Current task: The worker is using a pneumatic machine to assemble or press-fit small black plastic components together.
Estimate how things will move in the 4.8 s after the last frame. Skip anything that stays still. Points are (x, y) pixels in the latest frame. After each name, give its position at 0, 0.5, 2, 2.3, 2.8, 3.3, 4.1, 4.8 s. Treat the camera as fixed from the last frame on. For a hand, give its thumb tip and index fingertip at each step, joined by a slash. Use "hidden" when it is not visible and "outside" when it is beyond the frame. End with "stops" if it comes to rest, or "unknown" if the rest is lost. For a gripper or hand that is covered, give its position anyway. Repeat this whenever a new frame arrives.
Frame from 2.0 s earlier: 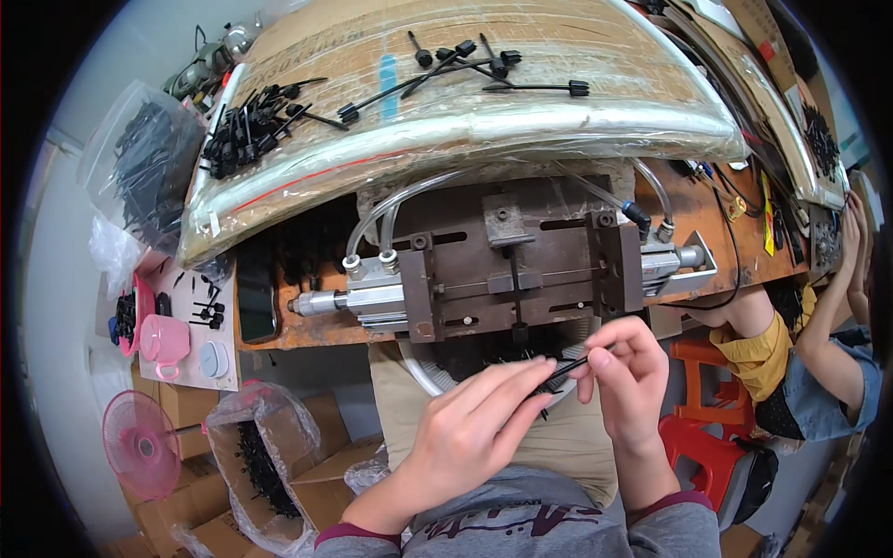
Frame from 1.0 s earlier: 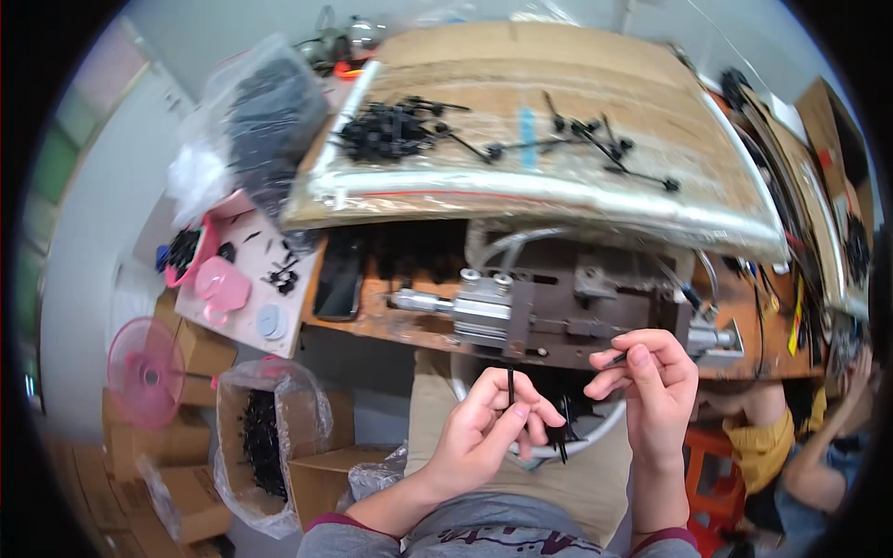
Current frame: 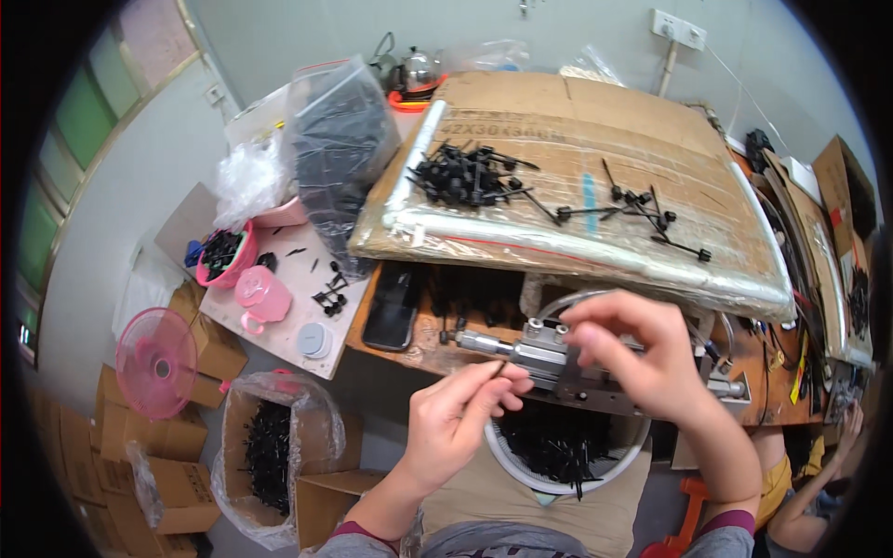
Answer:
black plastic applicator stem: (501, 371) (668, 408) (846, 407) hidden hidden hidden hidden hidden
black plastic stem with cap: hidden hidden hidden hidden hidden hidden (568, 331) (498, 331)
left hand: (508, 387)/(519, 368) (626, 433)/(641, 399) outside outside outside/(586, 549) (565, 540)/(587, 527) (550, 393)/(550, 336) (528, 387)/(514, 345)
right hand: (576, 332)/(567, 317) (676, 417)/(676, 404) (849, 410)/(851, 406) (843, 350)/(840, 340) (554, 191)/(560, 189) (538, 212)/(549, 189) (604, 296)/(593, 291) (507, 151)/(513, 145)

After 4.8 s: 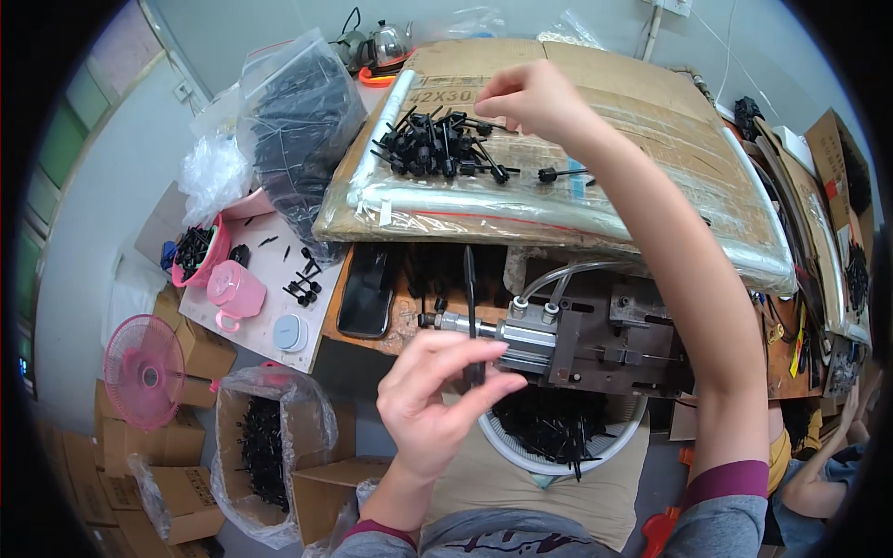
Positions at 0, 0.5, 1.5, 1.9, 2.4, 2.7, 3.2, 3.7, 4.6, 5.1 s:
black plastic stem with cap: (472, 318) (463, 343) (484, 360) (509, 373) (613, 373) (619, 351) (621, 349) (622, 363) hidden hidden
black plastic stem with cap: hidden hidden (487, 111) (493, 110) (658, 229) (691, 372) (663, 428) (645, 435) (613, 349) (617, 348)
black plastic stem with cap: hidden hidden (504, 130) (515, 122) (674, 237) (703, 370) (677, 428) (657, 438) (682, 396) (655, 377)
left hand: (511, 377)/(492, 332) (487, 409)/(483, 362) (500, 424)/(503, 382) (521, 435)/(528, 393) (595, 427)/(603, 406) (603, 409)/(612, 391) (604, 407)/(610, 391) (627, 464)/(649, 419) (603, 409)/(611, 390) (603, 410)/(611, 391)
right hand: (475, 117)/(481, 111) (455, 136)/(476, 134) (486, 126)/(497, 117) (496, 131)/(512, 121) (688, 243)/(682, 223) (705, 365)/(704, 331) (670, 404)/(681, 384) (655, 409)/(662, 397) (639, 427)/(665, 409) (638, 417)/(649, 400)

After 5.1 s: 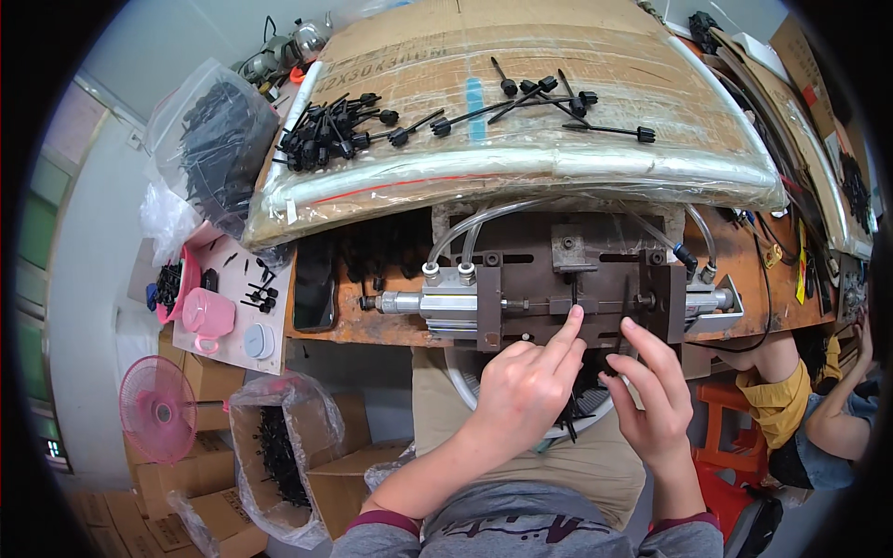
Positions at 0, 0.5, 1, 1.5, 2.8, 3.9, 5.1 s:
black plastic stem with cap: (622, 328) (572, 305) (570, 297) hidden hidden hidden hidden
black plastic stem with cap: (467, 116) (468, 112) (468, 107) (571, 313) hidden hidden hidden
black plastic stem with cap: (617, 131) (617, 131) (617, 131) (617, 131) (618, 317) hidden (627, 372)
black plastic stem with cap: (525, 99) (525, 99) (525, 99) (525, 99) (525, 99) (609, 186) (572, 302)
left hand: (570, 371)/(574, 349) (506, 168)/(492, 138) (461, 134)/(457, 110) (561, 383)/(569, 347) (590, 313)/(593, 271) (600, 249)/(616, 208) (566, 371)/(573, 349)
right hand: (610, 376)/(617, 357) (580, 376)/(580, 359) (581, 373)/(577, 355) (654, 187)/(659, 159) (611, 368)/(624, 344) (581, 368)/(580, 356) (603, 429)/(627, 401)

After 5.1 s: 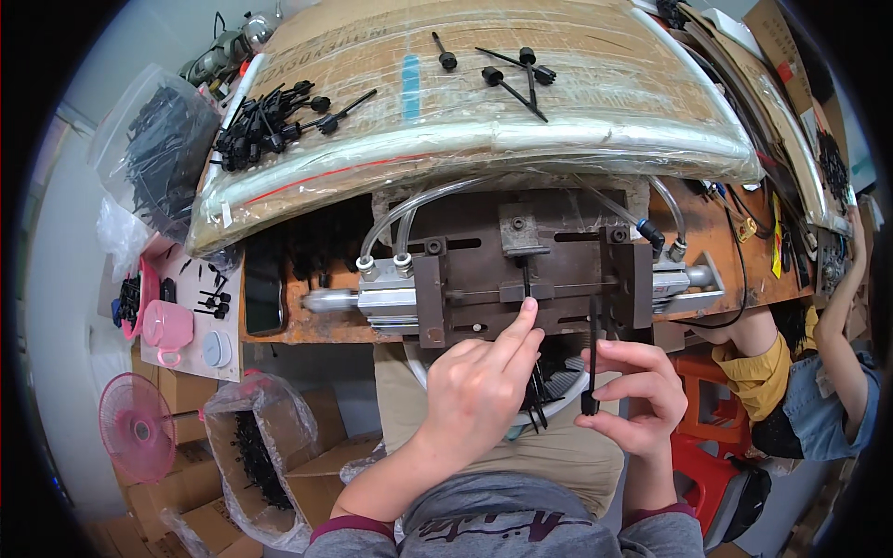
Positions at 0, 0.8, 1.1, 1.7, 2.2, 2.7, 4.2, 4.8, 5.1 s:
black plastic stem with cap: (592, 360) (517, 374) (519, 356) (660, 201) (659, 270) (627, 316) hidden hidden hidden
black plastic stem with cap: (345, 113) (345, 113) (345, 113) (345, 113) (345, 113) (393, 124) (550, 390) (525, 333) (531, 288)
left hand: (526, 359)/(531, 336) (497, 383)/(493, 363) (511, 393)/(498, 390) unknown
right hand: (570, 421)/(594, 391) (544, 388)/(550, 349) (537, 323)/(522, 329) (666, 235)/(643, 234) (663, 287)/(658, 261) (631, 326)/(632, 306) (573, 344)/(553, 344) (576, 242)/(594, 209) (511, 80)/(546, 47)

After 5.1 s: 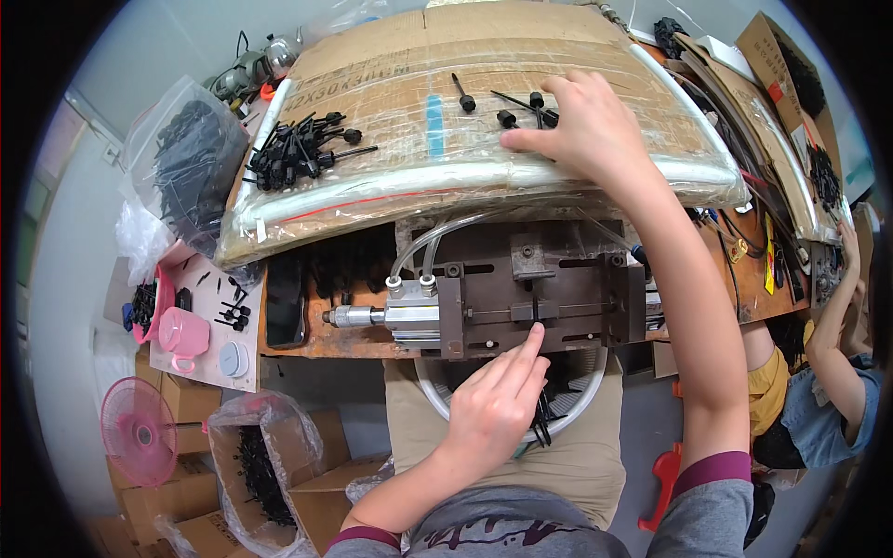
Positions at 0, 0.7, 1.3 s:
black plastic stem with cap: (536, 310) (532, 298) (534, 347)
bunch of black capped stems: (532, 112) (576, 109) (590, 356)
left hand: (537, 383)/(538, 365) (533, 374)/(534, 355) (561, 421)/(575, 389)
right hand: (520, 123)/(550, 93) (566, 124)/(557, 128) (574, 364)/(564, 370)

